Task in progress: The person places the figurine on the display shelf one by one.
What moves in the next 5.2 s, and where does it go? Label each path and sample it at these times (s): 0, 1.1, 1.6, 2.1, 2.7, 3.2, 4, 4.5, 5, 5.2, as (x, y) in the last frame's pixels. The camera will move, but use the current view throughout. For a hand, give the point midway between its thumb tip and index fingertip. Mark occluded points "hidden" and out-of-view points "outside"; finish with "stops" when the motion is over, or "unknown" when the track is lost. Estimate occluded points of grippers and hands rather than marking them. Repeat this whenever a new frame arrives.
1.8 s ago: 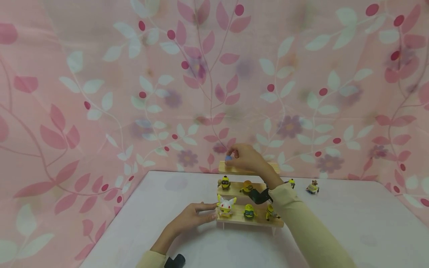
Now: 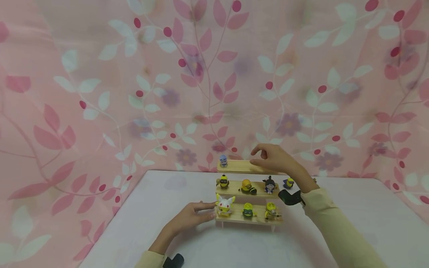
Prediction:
yellow minion figurine with purple cape: (289, 183) (289, 183) (289, 183) (289, 183) (289, 182) (290, 183) (293, 171) (292, 162) (288, 156) (284, 154)
right hand: (250, 159) (281, 164) (285, 171) (288, 178) (290, 183) (290, 184) (293, 172) (293, 164) (289, 157) (284, 155)

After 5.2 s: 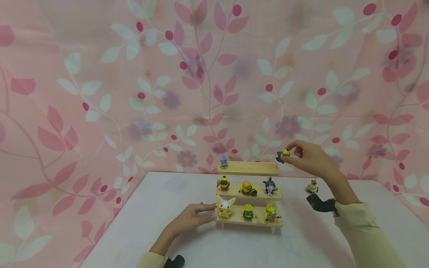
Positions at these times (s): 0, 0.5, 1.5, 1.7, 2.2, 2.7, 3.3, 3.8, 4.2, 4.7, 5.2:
yellow minion figurine with purple cape: (284, 156) (265, 155) (246, 159) stops
right hand: (284, 156) (265, 155) (245, 159) (244, 160) (244, 162) (257, 162) (273, 166) (286, 169) (294, 172) (303, 178) (311, 181)

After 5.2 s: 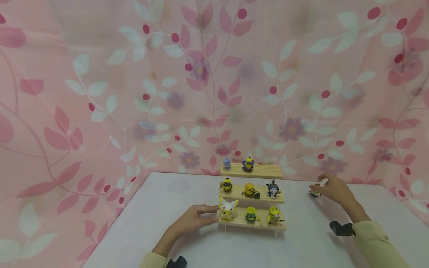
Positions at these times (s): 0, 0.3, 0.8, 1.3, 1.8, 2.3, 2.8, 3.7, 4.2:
minion figurine in beige outfit: (315, 191) (315, 190) (315, 190) (317, 184) (313, 172) (300, 163) (284, 161) (268, 164) (268, 165)
right hand: (314, 185) (316, 188) (316, 189) (317, 183) (313, 170) (300, 161) (284, 159) (267, 161) (267, 161)

